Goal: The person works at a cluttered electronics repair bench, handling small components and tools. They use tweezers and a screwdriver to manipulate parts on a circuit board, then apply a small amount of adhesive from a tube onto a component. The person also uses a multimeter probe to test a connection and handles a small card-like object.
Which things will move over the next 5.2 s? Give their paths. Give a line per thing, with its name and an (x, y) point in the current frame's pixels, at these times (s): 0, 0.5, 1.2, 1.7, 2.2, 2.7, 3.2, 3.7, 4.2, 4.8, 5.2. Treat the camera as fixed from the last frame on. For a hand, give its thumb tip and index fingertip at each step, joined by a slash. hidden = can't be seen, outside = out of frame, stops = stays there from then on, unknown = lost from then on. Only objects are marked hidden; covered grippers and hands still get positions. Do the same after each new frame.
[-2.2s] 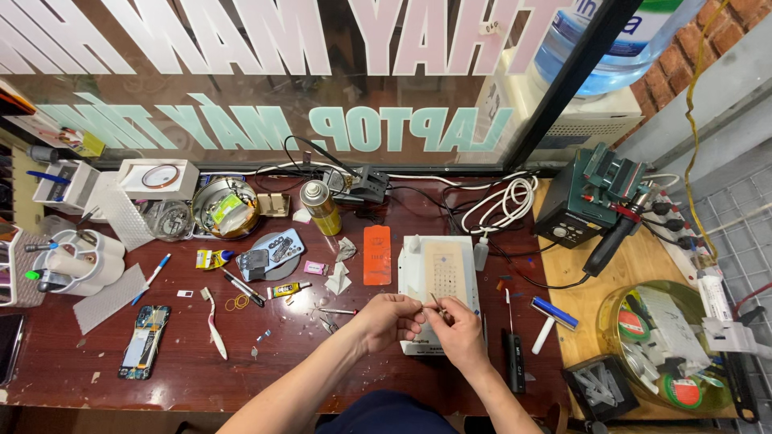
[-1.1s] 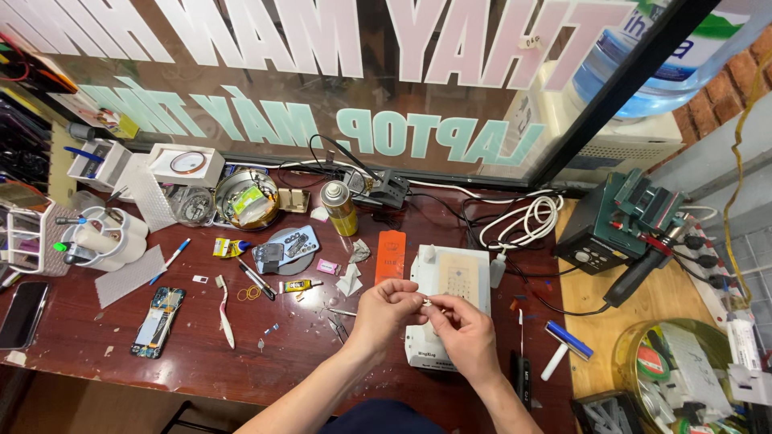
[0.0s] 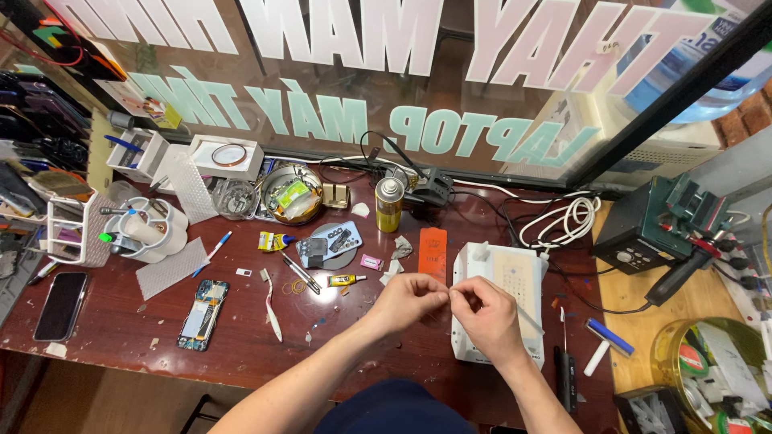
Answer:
tiny phone component: (450, 291) (348, 280) (315, 282) (431, 276) (531, 294) (535, 297) (529, 297) stops
left hand: (444, 293)/(448, 297) (339, 277)/(342, 279) (307, 280)/(310, 283) (425, 279)/(426, 285) (524, 291)/(526, 298) (529, 294)/(531, 300) (524, 295)/(525, 301) stops
right hand: (455, 292)/(455, 291) (397, 332)/(399, 325) (371, 313)/(373, 309) (562, 301)/(567, 301) (565, 308)/(565, 298) (563, 305)/(564, 303) (566, 309)/(554, 297) (564, 304)/(563, 297) (561, 302)/(564, 298) (559, 302)/(560, 301) (551, 302)/(566, 307)

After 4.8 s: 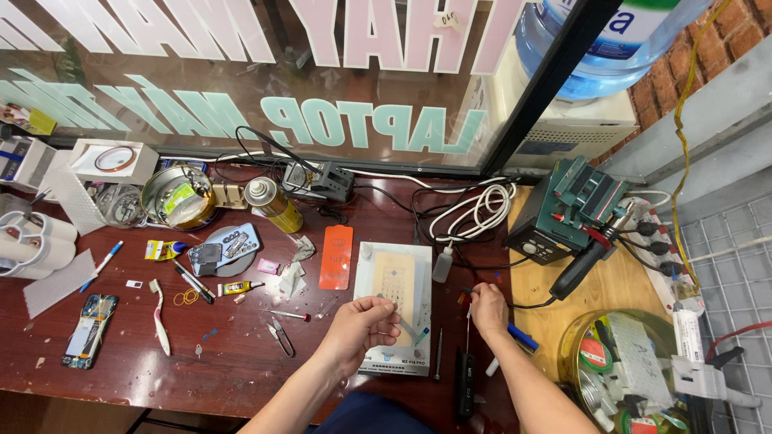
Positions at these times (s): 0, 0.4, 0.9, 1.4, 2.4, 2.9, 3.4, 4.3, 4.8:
tiny phone component: (394, 306) (393, 305) (394, 309) (394, 307) (388, 307) (392, 290) (341, 289) (282, 316) (306, 314)
small black tape piece: hidden hidden hidden hidden (478, 276) (444, 259) (355, 286) (293, 311) (315, 308)
left hand: (390, 303)/(393, 310) (387, 302)/(390, 309) (389, 304)/(391, 311) (387, 305)/(389, 312) (383, 306)/(385, 312) (383, 289)/(388, 295) (333, 290)/(339, 295) (271, 317)/(274, 327) (294, 319)/(297, 326)
right hand: (474, 292)/(476, 291) (468, 292)/(484, 297) (466, 297)/(481, 303) (471, 293)/(486, 301) (479, 276)/(477, 280) (459, 269)/(452, 261) (361, 295)/(363, 284) (296, 319)/(300, 310) (319, 315)/(320, 306)

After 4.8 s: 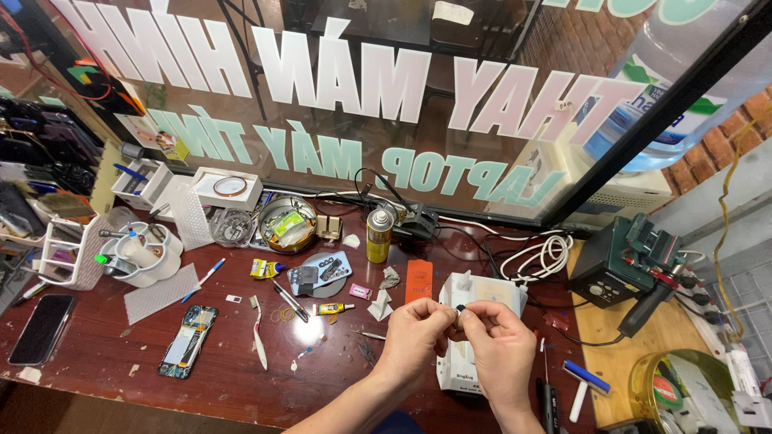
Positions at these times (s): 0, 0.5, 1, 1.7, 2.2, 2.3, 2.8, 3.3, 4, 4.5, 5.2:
tiny phone component: (456, 312) (458, 315) (458, 313) (451, 312) (447, 315) (446, 313) (445, 315) (449, 315) (441, 317) stops
small black tape piece: (461, 309) (463, 310) (463, 308) (455, 308) (449, 311) (450, 308) (448, 311) (451, 311) (443, 313) stops
right hand: (466, 314)/(464, 307) (468, 318)/(468, 311) (467, 318)/(468, 310) (459, 316)/(459, 310) (453, 315)/(452, 308) (455, 316)/(454, 309) (453, 318)/(454, 311) (455, 318)/(455, 312) (447, 319)/(447, 312) stops

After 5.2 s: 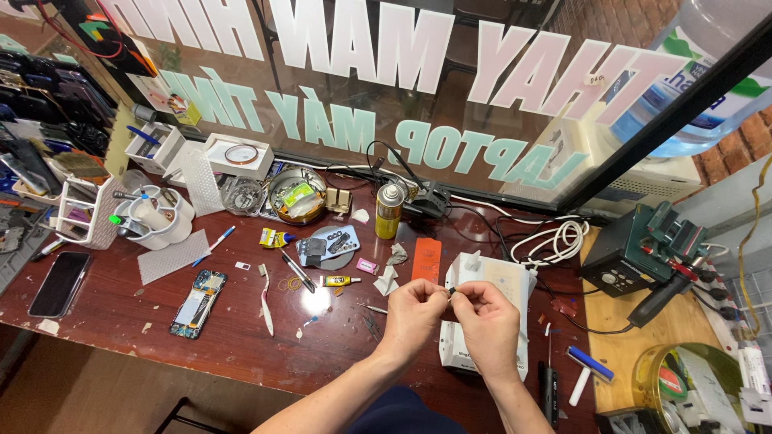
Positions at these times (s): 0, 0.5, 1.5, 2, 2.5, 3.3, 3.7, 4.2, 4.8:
tiny phone component: (449, 293) (452, 291) (448, 297) (431, 289) (418, 288) (400, 297) (396, 293) (411, 306) (501, 328)
left hand: (443, 295)/(447, 301) (447, 293)/(450, 297) (442, 289)/(441, 284) (425, 289)/(427, 286) (415, 293)/(414, 293) (395, 294)/(397, 304) (389, 295)/(391, 305) (401, 309)/(401, 316) (489, 327)/(485, 325)
right hand: (457, 295)/(456, 289) (459, 295)/(459, 289) (453, 293)/(447, 285) (436, 293)/(429, 290) (424, 290)/(422, 293) (404, 296)/(404, 303) (414, 315)/(414, 323) (418, 330)/(416, 326) (511, 330)/(510, 324)

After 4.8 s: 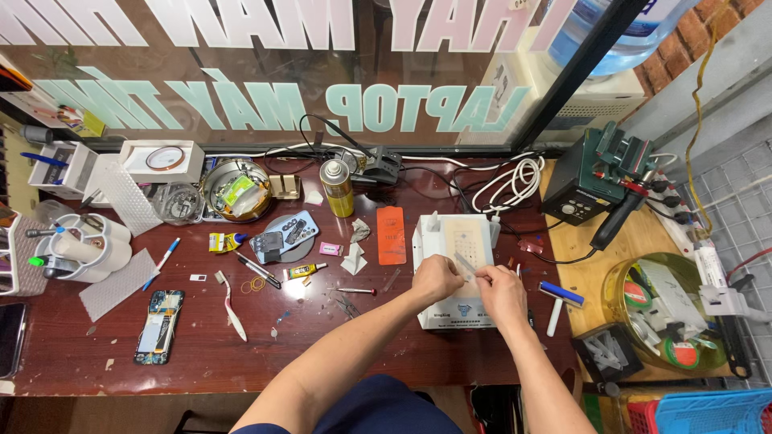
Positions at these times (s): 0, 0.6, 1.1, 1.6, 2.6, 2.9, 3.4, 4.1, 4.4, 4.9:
dark metal thread snips: (345, 304) (345, 304) (349, 308) (341, 283) (166, 243) (120, 218) (94, 217) (91, 202) (16, 84) outside
left hand: (460, 280)/(456, 279) (369, 260)/(363, 273) (282, 331)/(282, 333) (257, 308)/(256, 303) (120, 250)/(122, 247) (41, 141)/(47, 135) outside outside outside outside
right hand: (480, 278)/(478, 273) (414, 284)/(411, 285) (358, 320)/(353, 302) (341, 297)/(346, 282) (163, 249)/(175, 256) (124, 222)/(134, 235) (98, 226)/(105, 236) (98, 208)/(105, 216) (19, 92)/(33, 95) (1, 93)/(14, 92)

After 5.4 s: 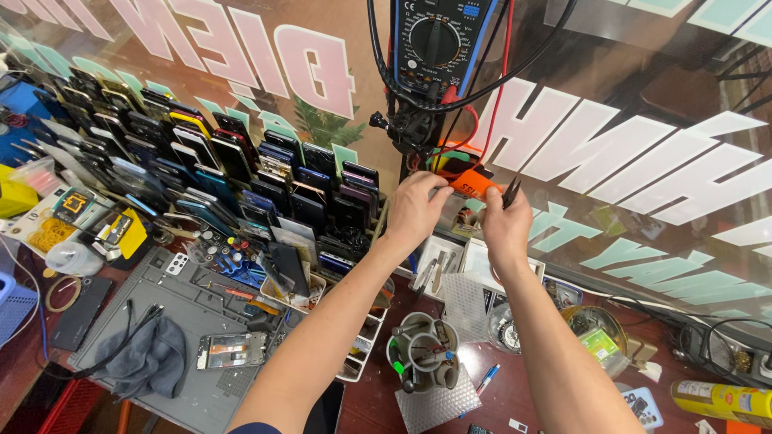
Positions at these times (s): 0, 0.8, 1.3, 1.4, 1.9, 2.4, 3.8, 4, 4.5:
dark metal thread snips: (510, 193) (500, 195) (505, 221) (522, 249) (576, 416) hidden outside outside outside
purple card with gold logo: hidden hidden (456, 191) (464, 211) (519, 355) outside outside outside outside
orange card with black print: (475, 184) (455, 183) (472, 174) stops
left hand: (449, 188)/(444, 183) (432, 196)/(432, 194) (445, 201)/(436, 188) (429, 215)/(435, 215) (516, 367)/(525, 364) outside outside outside outside
right hand: (491, 188)/(488, 193) (476, 188)/(493, 184) (481, 210)/(483, 203) (493, 239)/(491, 229) (546, 401)/(544, 396) outside outside outside outside

